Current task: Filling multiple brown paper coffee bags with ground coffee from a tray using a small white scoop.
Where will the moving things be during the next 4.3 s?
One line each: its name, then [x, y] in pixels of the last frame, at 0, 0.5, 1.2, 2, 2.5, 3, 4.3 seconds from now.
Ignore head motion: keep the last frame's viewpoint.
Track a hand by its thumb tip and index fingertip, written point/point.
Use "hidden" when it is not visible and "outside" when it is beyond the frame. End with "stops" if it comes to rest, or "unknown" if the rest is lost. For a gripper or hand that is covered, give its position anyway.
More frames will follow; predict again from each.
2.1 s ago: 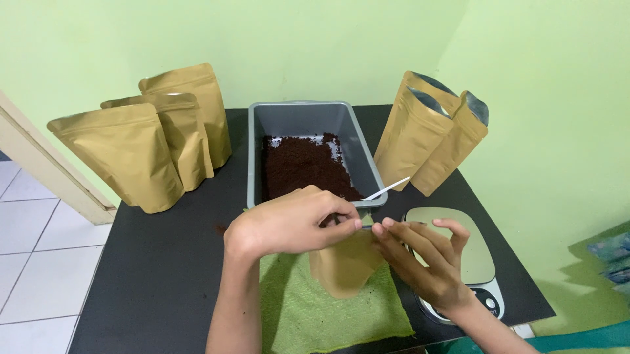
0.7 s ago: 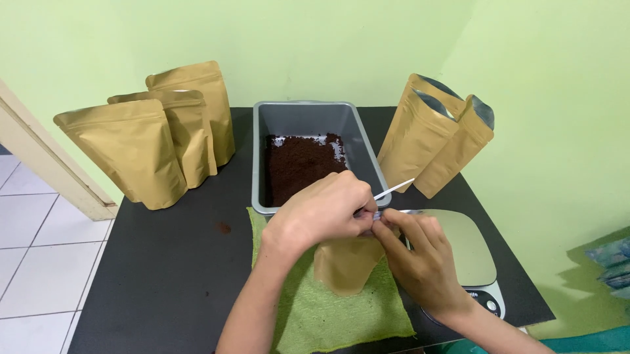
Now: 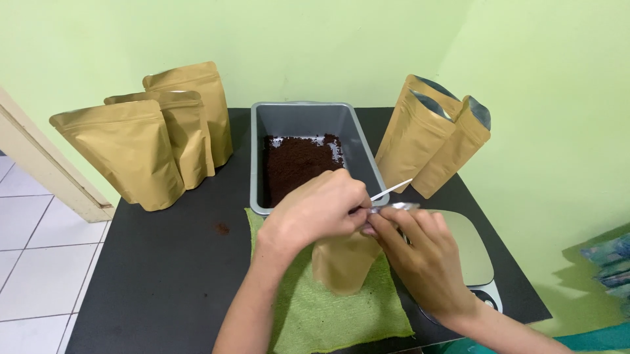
brown paper coffee bag: [346, 258] [350, 258] [338, 196] [344, 182] [347, 159] [352, 130] [303, 77]
left hand: [354, 213]/[341, 226] [373, 216]/[351, 216] [311, 157]/[353, 96] [339, 195]/[357, 107] [337, 223]/[347, 184] [335, 181]/[322, 123] [322, 117]/[274, 70]
right hand: [373, 226]/[372, 217] [388, 221]/[386, 229] [379, 112]/[381, 132] [381, 94]/[371, 121] [419, 88]/[412, 118] [390, 105]/[381, 120] [332, 94]/[300, 105]

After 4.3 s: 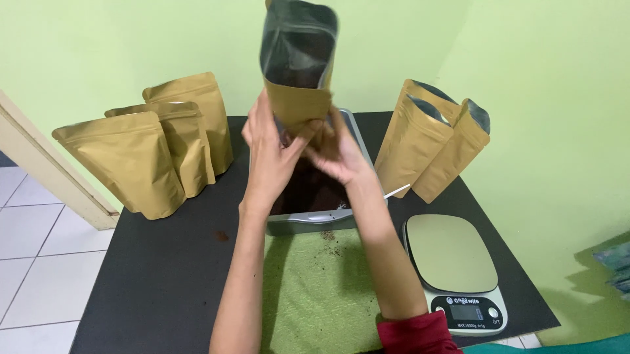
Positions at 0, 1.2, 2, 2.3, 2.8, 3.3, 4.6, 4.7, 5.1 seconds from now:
brown paper coffee bag: [298, 84] [372, 93] [334, 118] [360, 98] [350, 108] [345, 111] [341, 101] [347, 111] [360, 103]
left hand: [317, 124]/[269, 78] [359, 136]/[335, 100] [322, 155]/[309, 109] [308, 133]/[283, 92] [304, 131]/[293, 100] [339, 157]/[302, 91] [318, 129]/[281, 71] [315, 128]/[284, 73] [318, 131]/[294, 80]
right hand: [328, 100]/[298, 112] [347, 99]/[371, 58] [319, 142]/[357, 60] [331, 105]/[390, 50] [347, 93]/[397, 68] [344, 93]/[379, 71] [359, 91]/[389, 81] [366, 94]/[392, 91] [385, 88]/[409, 91]

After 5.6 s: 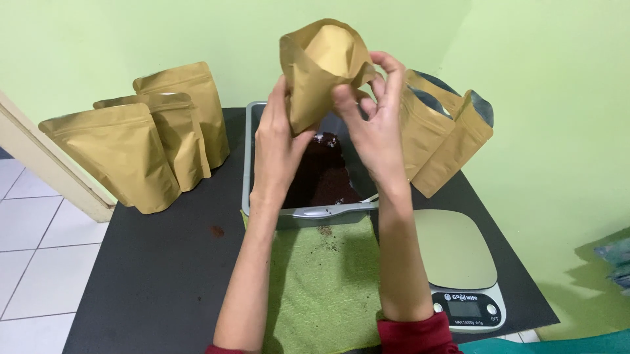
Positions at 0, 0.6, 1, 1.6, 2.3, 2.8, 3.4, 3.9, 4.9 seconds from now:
brown paper coffee bag: [321, 77] [338, 119] [434, 133] [505, 129] [491, 145] stops
brown paper coffee bag: [118, 157] [118, 157] [118, 157] [118, 157] [118, 157] [118, 157] [149, 154] [261, 200] [336, 247]
left hand: [314, 126]/[283, 75] [342, 104]/[334, 97] [357, 109]/[353, 92] [171, 82]/[96, 43] [24, 108]/outside outside outside [125, 86]/[122, 72] [348, 201]/[346, 216]
right hand: [339, 89]/[368, 58] [368, 113]/[349, 124] [451, 150]/[429, 127] [476, 137]/[533, 139] [510, 110]/[548, 90] [152, 118]/[135, 89] [177, 118]/[163, 114] [320, 114]/[310, 123] [355, 212]/[361, 201]

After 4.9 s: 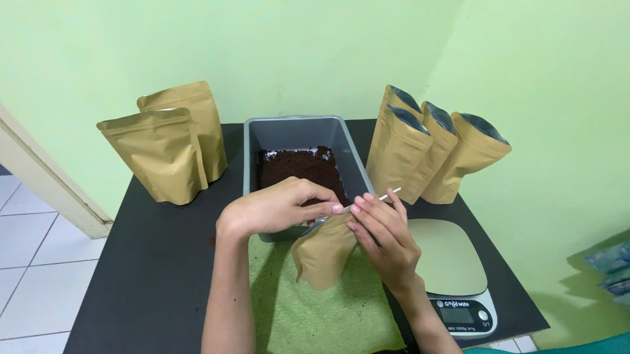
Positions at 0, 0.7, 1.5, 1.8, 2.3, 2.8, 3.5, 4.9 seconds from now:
brown paper coffee bag: [325, 251] [324, 259] [322, 262] [326, 262] [330, 254] [338, 211] [312, 104] [361, 103]
left hand: [338, 209]/[337, 224] [342, 231]/[316, 226] [348, 240]/[320, 249] [347, 233]/[320, 226] [331, 207]/[323, 218] [296, 212]/[333, 112] [329, 138]/[284, 86] [330, 146]/[321, 97]
right hand: [346, 221]/[351, 210] [347, 242]/[348, 231] [356, 239]/[349, 236] [361, 231]/[356, 234] [344, 252]/[347, 248] [386, 150]/[381, 158] [318, 119]/[288, 133] [345, 115]/[396, 58]

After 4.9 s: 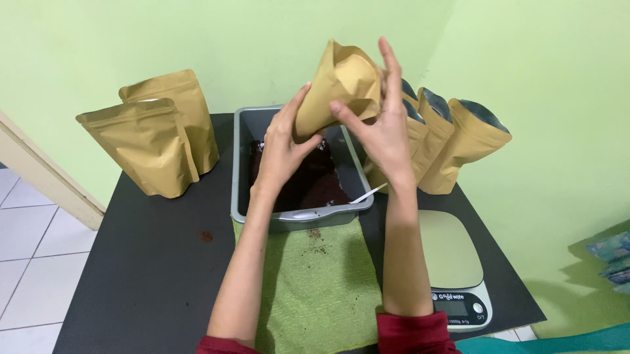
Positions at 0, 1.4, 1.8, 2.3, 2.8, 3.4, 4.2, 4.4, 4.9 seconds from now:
brown paper coffee bag: [337, 90] [331, 107] [333, 108] [303, 107] [273, 103] [274, 107] [327, 108] [337, 112] [349, 86]
left hand: [320, 136]/[308, 85] [276, 131]/[277, 88] [283, 135]/[286, 95] [328, 154]/[257, 60] [297, 135]/[274, 80] [311, 131]/[271, 80] [324, 145]/[275, 63] [308, 135]/[284, 75] [288, 111]/[282, 85]
right hand: [330, 103]/[384, 40] [325, 105]/[371, 67] [324, 102]/[363, 73] [304, 142]/[329, 77] [318, 114]/[344, 43] [306, 125]/[302, 60] [316, 112]/[372, 48] [327, 100]/[384, 58] [326, 113]/[418, 36]

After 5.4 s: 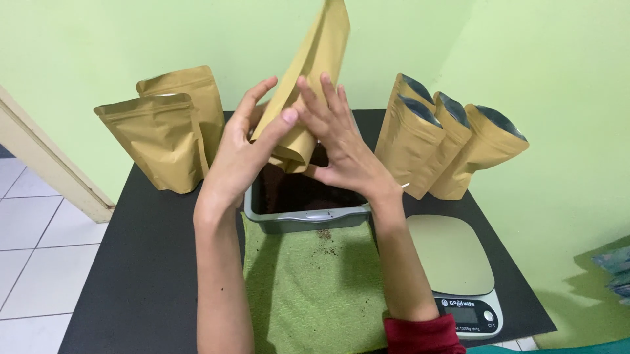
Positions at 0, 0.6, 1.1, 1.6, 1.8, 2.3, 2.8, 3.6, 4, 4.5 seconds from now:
brown paper coffee bag: [305, 84] [320, 78] [327, 44] [366, 55] [371, 85] [371, 93] [370, 101] stops
brown paper coffee bag: [157, 143] [157, 143] [157, 143] [157, 143] [157, 143] [157, 143] [171, 158] [338, 238] [345, 241] [347, 247]
left hand: [294, 112]/[280, 76] [267, 98]/[300, 73] [201, 77]/[242, 57] [205, 85]/[201, 59] [197, 88]/[193, 58] [142, 85]/[140, 61] [28, 146]/[29, 119] [322, 156]/[332, 143] [358, 210]/[362, 212] [350, 206]/[325, 224]
right hand: [285, 166]/[294, 104] [403, 62]/[407, 37] outside [402, 33]/[397, 32] [393, 63]/[388, 52] [376, 59]/[385, 36] [169, 118]/[174, 117] [373, 206]/[370, 208] [377, 228]/[374, 207] [380, 228]/[377, 225]

